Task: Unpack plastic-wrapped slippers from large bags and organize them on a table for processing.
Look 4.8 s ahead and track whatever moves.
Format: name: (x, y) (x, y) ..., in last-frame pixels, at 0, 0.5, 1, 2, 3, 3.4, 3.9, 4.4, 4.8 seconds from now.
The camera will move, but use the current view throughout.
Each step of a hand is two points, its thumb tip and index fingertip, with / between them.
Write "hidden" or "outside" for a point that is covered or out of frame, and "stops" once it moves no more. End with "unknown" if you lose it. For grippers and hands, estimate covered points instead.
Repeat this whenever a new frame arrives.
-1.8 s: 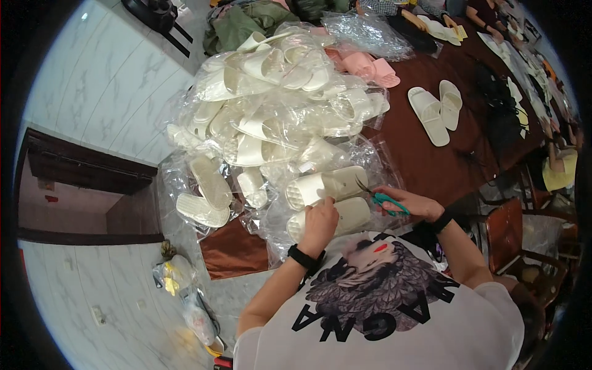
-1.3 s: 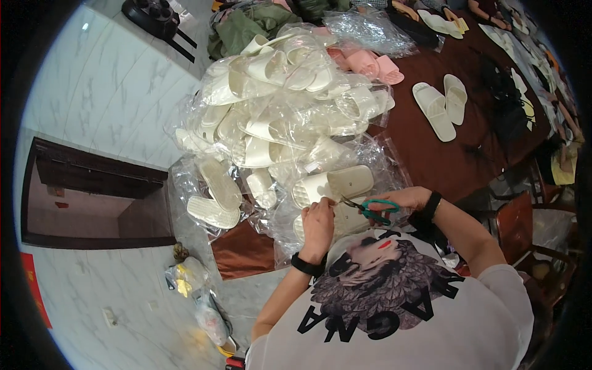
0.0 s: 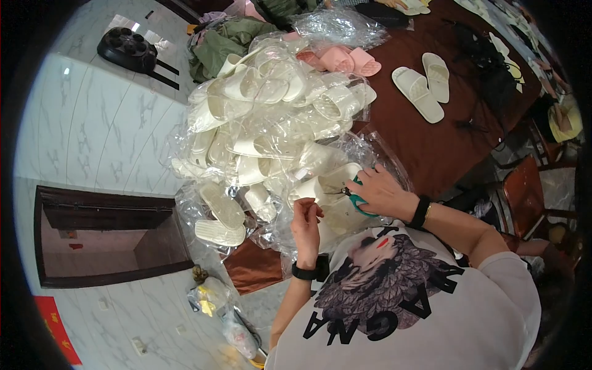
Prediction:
green-handled scissors: (352, 194) (371, 159) (406, 144) stops
pair of white slippers: (331, 198) (333, 204) (333, 204) (337, 185) (303, 184) (324, 209) (324, 199) (417, 64) (462, 110)
left hand: (314, 207)/(313, 202) (291, 209)/(290, 206) (191, 254)/(186, 249) (206, 255)/(198, 251) (231, 206)/(239, 195) (256, 195)/(275, 194) (277, 195)/(310, 188) (319, 208)/(327, 200) (267, 134)/(241, 116)
right hand: (362, 203)/(356, 188) (378, 166)/(373, 151) (377, 162)/(375, 153) (333, 190)/(332, 179) (358, 222)/(359, 218) (372, 249)/(369, 245) (363, 231)/(355, 231) (401, 98)/(396, 92) (366, 178)/(361, 172)

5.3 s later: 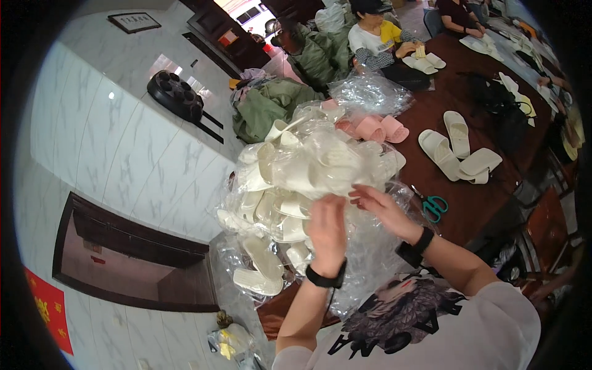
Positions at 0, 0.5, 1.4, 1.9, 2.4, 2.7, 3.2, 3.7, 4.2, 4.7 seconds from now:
pair of white slippers: (324, 168) (354, 208) (364, 252) (366, 259) (363, 267) (381, 243) (422, 159) (394, 237) (449, 129) (460, 133)
clear plastic bag: (328, 174) (368, 218) (373, 253) (372, 257) (374, 262) (352, 261) (366, 258) (359, 274) (368, 258) (359, 263)
left hand: (342, 206)/(341, 201) (321, 234)/(316, 226) (343, 289)/(341, 278) (332, 269)/(329, 267) (326, 262)/(326, 261) (297, 277)/(301, 279) (304, 285)/(292, 277) (358, 296)/(345, 273) (355, 298)/(342, 277) (294, 230)/(291, 225)
right hand: (362, 207)/(353, 192) (372, 195)/(358, 186) (396, 243)/(386, 225) (390, 255)/(381, 237) (392, 261)/(384, 247) (412, 235)/(404, 221) (451, 190)/(454, 172) (421, 237)/(419, 223) (435, 170)/(438, 154) (401, 253)/(389, 242)

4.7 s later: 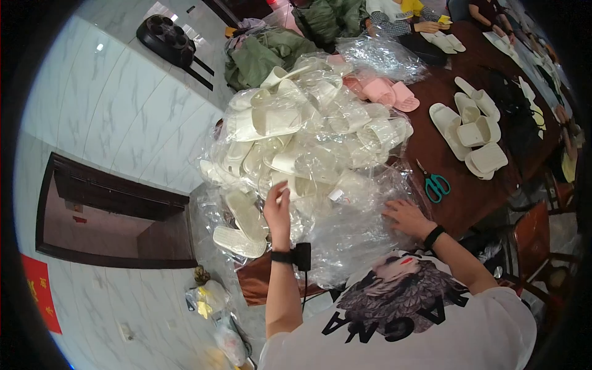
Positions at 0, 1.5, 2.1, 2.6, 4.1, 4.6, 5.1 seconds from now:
white slipper: (296, 166) (398, 236) (384, 223) (427, 164) (479, 84) hidden hidden
white slipper: (298, 187) (332, 247) (340, 242) (398, 204) (413, 133) stops
clear plastic bag: (301, 176) (337, 247) (349, 238) (360, 237) (342, 237) (339, 244) (355, 228)
left hand: (286, 189)/(283, 183) (245, 265)/(252, 244) (314, 258)/(295, 245) (325, 257)/(311, 240) (305, 258)/(302, 255) (311, 262)/(302, 257) (359, 247)/(356, 234)
right hand: (395, 228)/(385, 214) (396, 220)/(391, 204) (394, 220)/(391, 207) (448, 152)/(441, 139) (369, 224)/(358, 206) (361, 199)/(355, 189) (371, 223)/(364, 202)

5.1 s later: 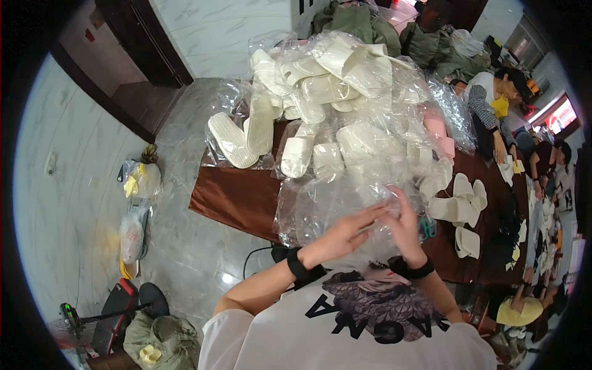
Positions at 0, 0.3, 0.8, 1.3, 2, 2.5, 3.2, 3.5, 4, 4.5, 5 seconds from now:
pair of white slippers: (415, 158) (415, 158) (415, 158) (415, 158) (415, 158) (415, 158) (415, 158) (415, 158) (412, 152) (408, 156) (378, 189)
clear plastic bag: (375, 203) (436, 207) (446, 221) (447, 215) (389, 214) (363, 218) (373, 216) (410, 221) (410, 221) (410, 221) hidden
clear plastic bag: hidden hidden hidden hidden (409, 154) (409, 154) (409, 154) (409, 154) (407, 145) (416, 120) (340, 207)
left hand: (366, 222)/(372, 208) (327, 194)/(318, 172) (362, 172)/(355, 160) (368, 196)/(368, 197) (303, 212)/(307, 197) (315, 232)/(319, 208) (322, 228)/(328, 202) (326, 219)/(334, 200) (341, 211)/(347, 198) (338, 208)/(347, 184) (287, 176)/(296, 171)
right hand: (386, 210)/(389, 190) (450, 208)/(456, 189) (465, 218)/(471, 197) (451, 224)/(462, 201) (304, 220)/(312, 202) (352, 226)/(356, 202) (353, 224)/(351, 206) (405, 166)/(408, 154) (406, 148)/(411, 132) (454, 118)/(452, 111) (381, 226)/(376, 216)

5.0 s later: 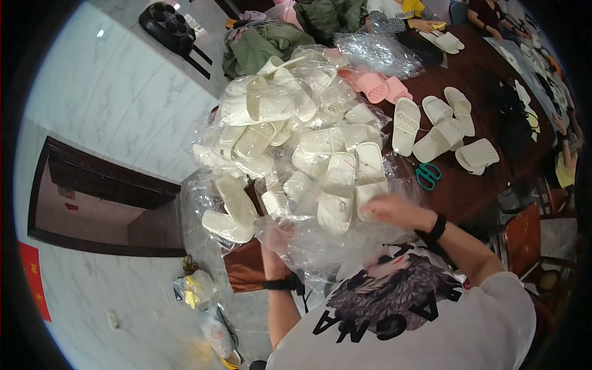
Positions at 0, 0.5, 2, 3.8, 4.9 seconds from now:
pair of white slippers: (352, 185) (355, 190) (459, 96) (454, 90) (454, 90)
pair of white slippers: (231, 214) (231, 214) (231, 214) (231, 214) (314, 210)
clear plastic bag: (333, 222) (344, 218) (347, 216) (351, 218) hidden
clear plastic bag: (224, 210) (224, 210) (224, 210) (224, 210) (330, 207)
left hand: (274, 230)/(281, 220) (298, 246)/(291, 232) (301, 248)/(298, 232) (293, 225)/(293, 222) (296, 252)/(302, 249)
right hand: (376, 216)/(366, 210) (357, 150)/(359, 146) (471, 123)/(470, 117) (379, 240)/(361, 219) (378, 239)/(369, 218)

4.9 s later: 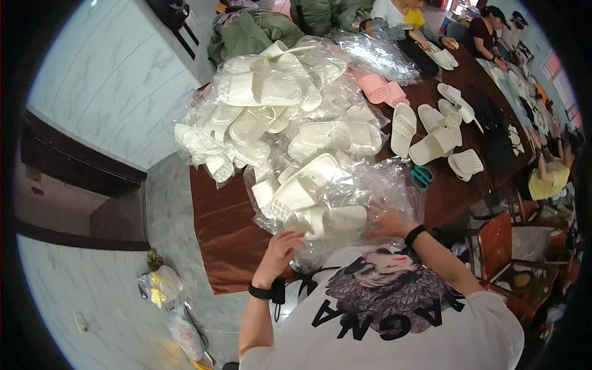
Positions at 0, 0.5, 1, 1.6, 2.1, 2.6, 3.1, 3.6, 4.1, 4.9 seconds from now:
pair of white slippers: (314, 203) (316, 200) (309, 204) (332, 204) (336, 215) (339, 217) (338, 225) (364, 212) (362, 205) (415, 203)
clear plastic bag: (328, 202) (332, 205) (329, 203) (345, 203) (339, 212) (341, 213) (345, 217) (345, 209) (344, 210) (357, 211)
left hand: (293, 249)/(301, 245) (273, 222)/(261, 219) (261, 217)/(263, 215) (287, 215)/(286, 209) (286, 214)/(289, 210) (287, 212)/(292, 209) (289, 213)/(291, 207) (289, 214)/(283, 205) (312, 238)/(289, 218) (328, 236)/(324, 203)
right hand: (370, 236)/(361, 215) (384, 181)/(378, 179) (393, 182)/(388, 187) (384, 183)/(388, 175) (388, 192)/(380, 192) (368, 196)/(368, 174) (374, 232)/(369, 203) (400, 206)/(397, 194) (399, 208)/(401, 194) (445, 188)/(444, 174)

